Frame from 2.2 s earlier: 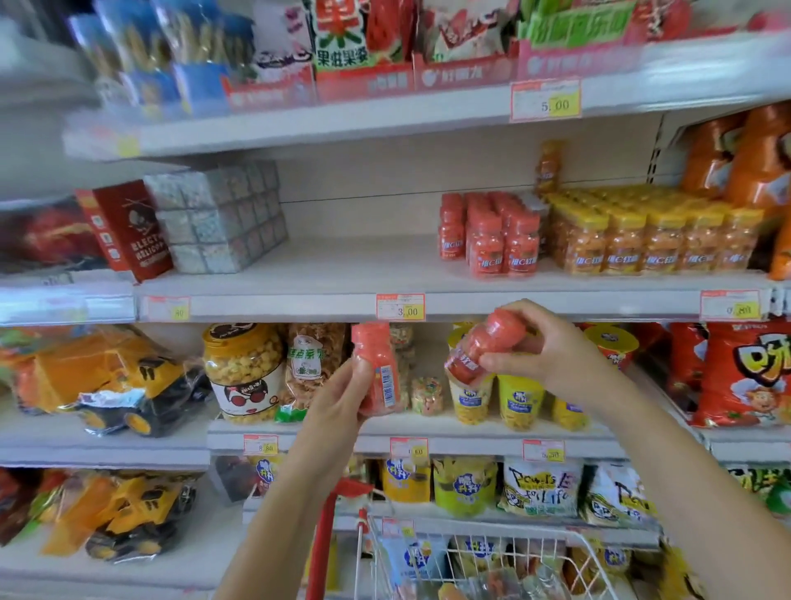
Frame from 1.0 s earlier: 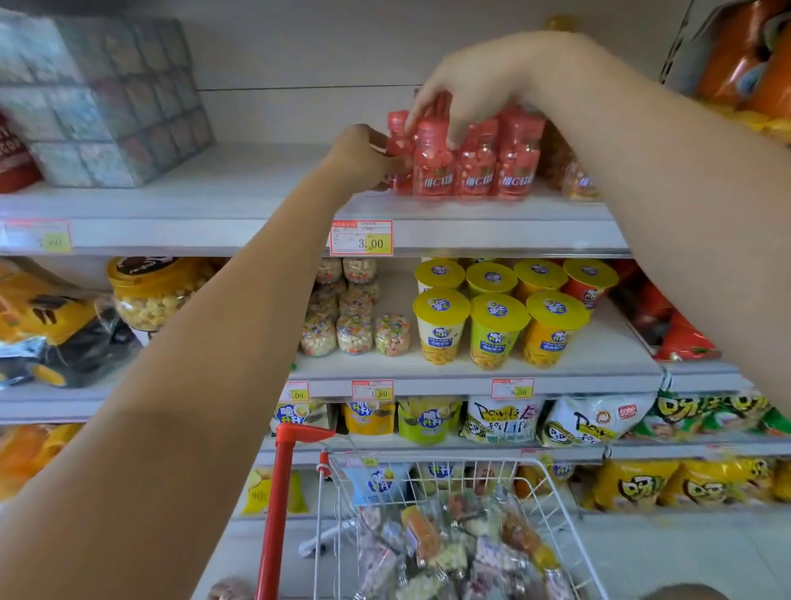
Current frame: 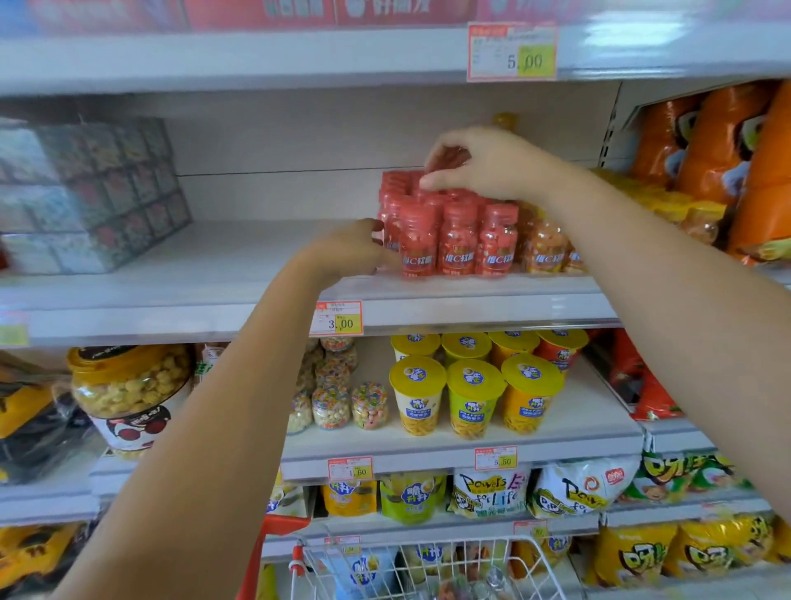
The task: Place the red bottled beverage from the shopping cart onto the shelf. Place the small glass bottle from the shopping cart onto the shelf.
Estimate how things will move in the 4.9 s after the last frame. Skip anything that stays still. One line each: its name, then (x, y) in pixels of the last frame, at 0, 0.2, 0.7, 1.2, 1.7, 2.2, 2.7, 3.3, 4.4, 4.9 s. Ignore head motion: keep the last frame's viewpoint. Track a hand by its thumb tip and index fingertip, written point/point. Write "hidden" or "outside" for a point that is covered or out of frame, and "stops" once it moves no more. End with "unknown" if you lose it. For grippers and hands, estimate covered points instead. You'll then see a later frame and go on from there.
red bottle with red cap: (395, 225) (396, 222) (400, 217) (399, 207) (393, 209) (389, 208) (391, 204) (390, 203) hidden hidden
red bottle with red cap: (418, 240) (417, 240) (415, 239) (408, 239) (402, 240) (399, 240) (392, 240) (393, 239) (392, 233) hidden
red bottle with red cap: (459, 239) (459, 239) (460, 235) (452, 235) (444, 237) (442, 238) (431, 239) (432, 239) (432, 232) hidden
red bottle with red cap: (497, 239) (497, 239) (500, 234) (490, 235) (483, 237) (483, 238) (469, 239) (470, 238) (470, 231) hidden
left hand: (407, 266)/(397, 237) (430, 262)/(416, 232) (433, 272)/(396, 228) (450, 268)/(410, 229) (444, 267)/(405, 225) (430, 270)/(401, 221) (421, 275)/(412, 233) (429, 274)/(412, 230) outside outside
right hand: (418, 191)/(427, 176) (475, 226)/(466, 153) (471, 254)/(501, 223) (478, 278)/(464, 252) (465, 281)/(466, 240) (468, 270)/(481, 233) (465, 273)/(468, 247) (465, 271)/(460, 253) (503, 572)/(511, 562) outside/(448, 579)

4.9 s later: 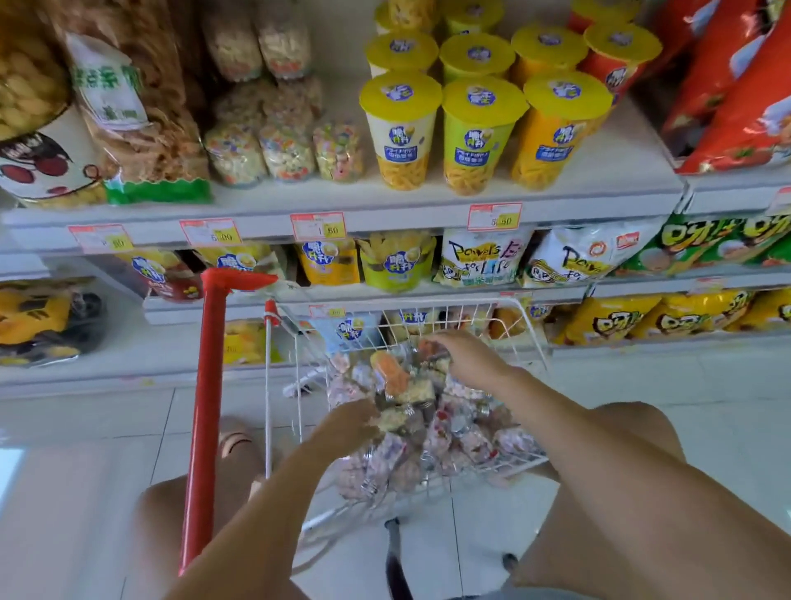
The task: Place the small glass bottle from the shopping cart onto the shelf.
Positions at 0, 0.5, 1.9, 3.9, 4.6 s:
left hand: (377, 426)/(376, 413) (391, 449)/(355, 454) outside outside (285, 241)/(274, 302)
right hand: (460, 363)/(427, 336) (437, 370)/(412, 335) unknown

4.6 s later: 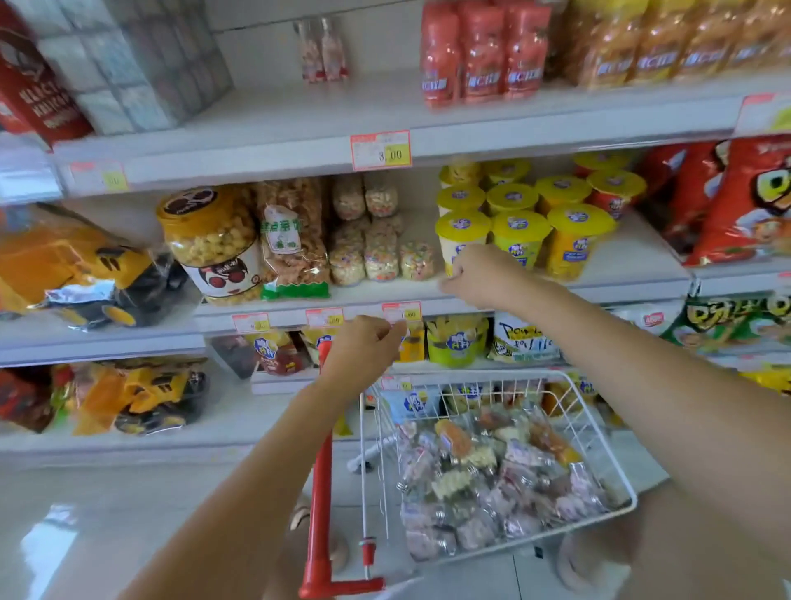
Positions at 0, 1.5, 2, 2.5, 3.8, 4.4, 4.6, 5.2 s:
small glass bottle of yellow candy: (451, 482) (409, 340) (259, 84) (222, 45) (232, 70) (241, 65) (247, 58) (267, 55)
small glass bottle of yellow candy: (480, 458) (483, 336) (351, 84) (292, 57) (301, 87) (265, 54) (273, 55) (286, 51)
left hand: (400, 317)/(389, 358) (404, 349)/(415, 347) (297, 130)/(302, 127) (254, 79)/(250, 80) (250, 94)/(246, 86) (255, 82)/(236, 79) (251, 66)/(240, 80) (283, 72)/(259, 68)
right hand: (442, 284)/(473, 288) (455, 356)/(461, 343) (351, 110)/(359, 96) (319, 74)/(295, 66) (298, 110)/(316, 85) (251, 51)/(261, 30) (261, 41)/(266, 30) (285, 52)/(277, 13)

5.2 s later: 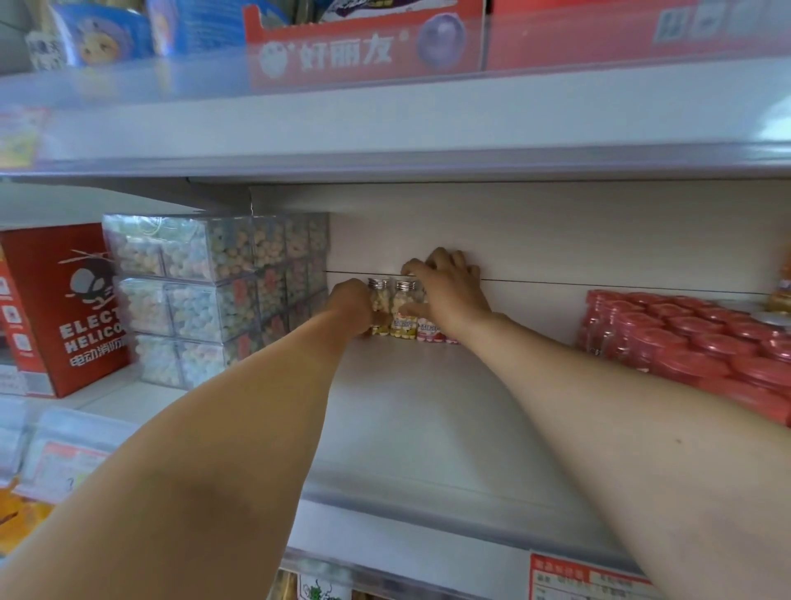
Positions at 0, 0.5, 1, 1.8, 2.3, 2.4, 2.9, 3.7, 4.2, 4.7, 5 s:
left hand: (391, 323)/(363, 312) (404, 323)/(382, 311) (388, 365)/(388, 387) outside outside outside outside outside outside outside outside
right hand: (401, 306)/(403, 269) (421, 312)/(419, 274) (428, 322)/(436, 318) outside outside outside outside outside outside unknown

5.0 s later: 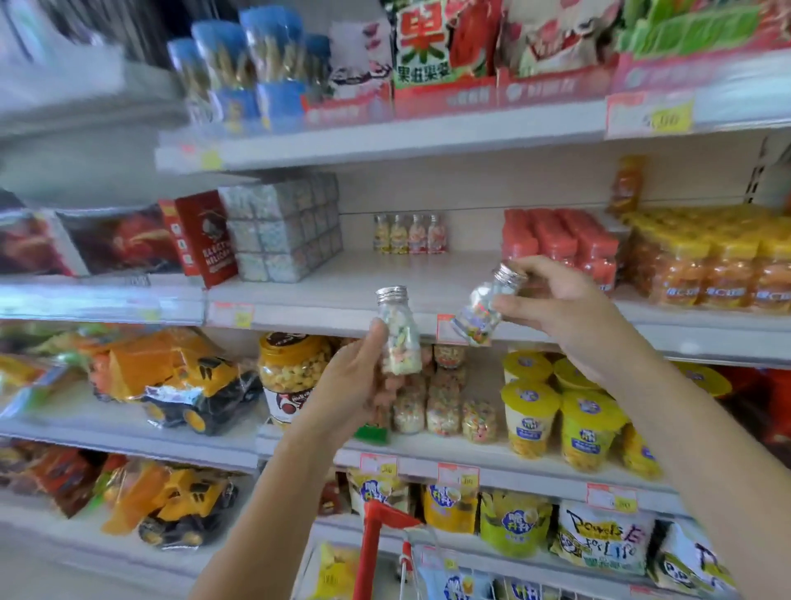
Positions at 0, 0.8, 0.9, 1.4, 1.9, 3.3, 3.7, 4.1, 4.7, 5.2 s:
small glass bottle of pastel candy: (398, 332) (341, 249) (340, 250) (346, 248) (342, 243) (345, 228) (346, 226) (344, 233) stops
small glass bottle of pastel candy: (487, 306) (380, 255) (376, 254) (370, 251) (361, 246) (363, 228) (363, 227) (361, 233) stops
left hand: (382, 324)/(419, 352) (358, 262)/(339, 266) (358, 259)/(342, 266) (358, 264)/(344, 256) (326, 237)/(328, 237) (352, 249)/(341, 238) (354, 248)/(339, 235) (345, 255)/(343, 254) (412, 363)/(398, 398) outside
right hand: (488, 304)/(491, 275) (376, 257)/(373, 234) (373, 253)/(370, 232) (370, 268)/(376, 261) (370, 256)/(375, 252) (363, 243)/(362, 243) (354, 241)/(357, 241) (379, 260)/(375, 261) (408, 309)/(451, 334) outside

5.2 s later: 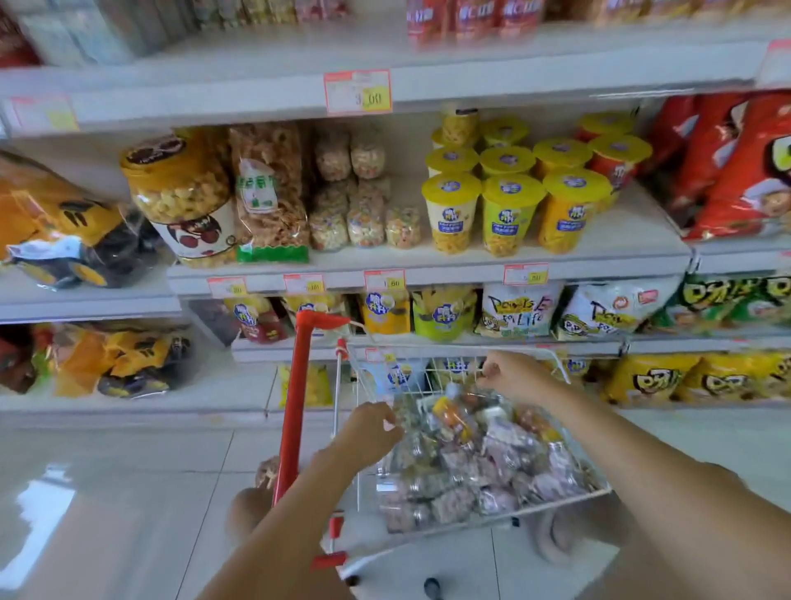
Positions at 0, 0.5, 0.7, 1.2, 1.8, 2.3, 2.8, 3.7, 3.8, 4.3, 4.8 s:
small glass bottle of pink candy: hidden (388, 410) (387, 411) (395, 328) outside outside outside outside outside outside hidden
small glass bottle of pink candy: hidden (479, 472) (481, 473) (486, 329) outside outside outside outside outside outside hidden
left hand: (400, 422)/(394, 417) (380, 452)/(392, 435) (379, 448)/(396, 421) (391, 303)/(417, 341) outside (303, 18)/(285, 1) (308, 19)/(296, 8) (280, 9)/(288, 26) outside (388, 324)/(369, 359) (400, 463)/(410, 457)
right hand: (474, 382)/(487, 385) (481, 489)/(466, 459) (477, 489)/(476, 459) (472, 342)/(476, 331) outside outside outside/(344, 0) (313, 12)/(317, 16) outside (430, 300)/(463, 309) (479, 439)/(460, 437)

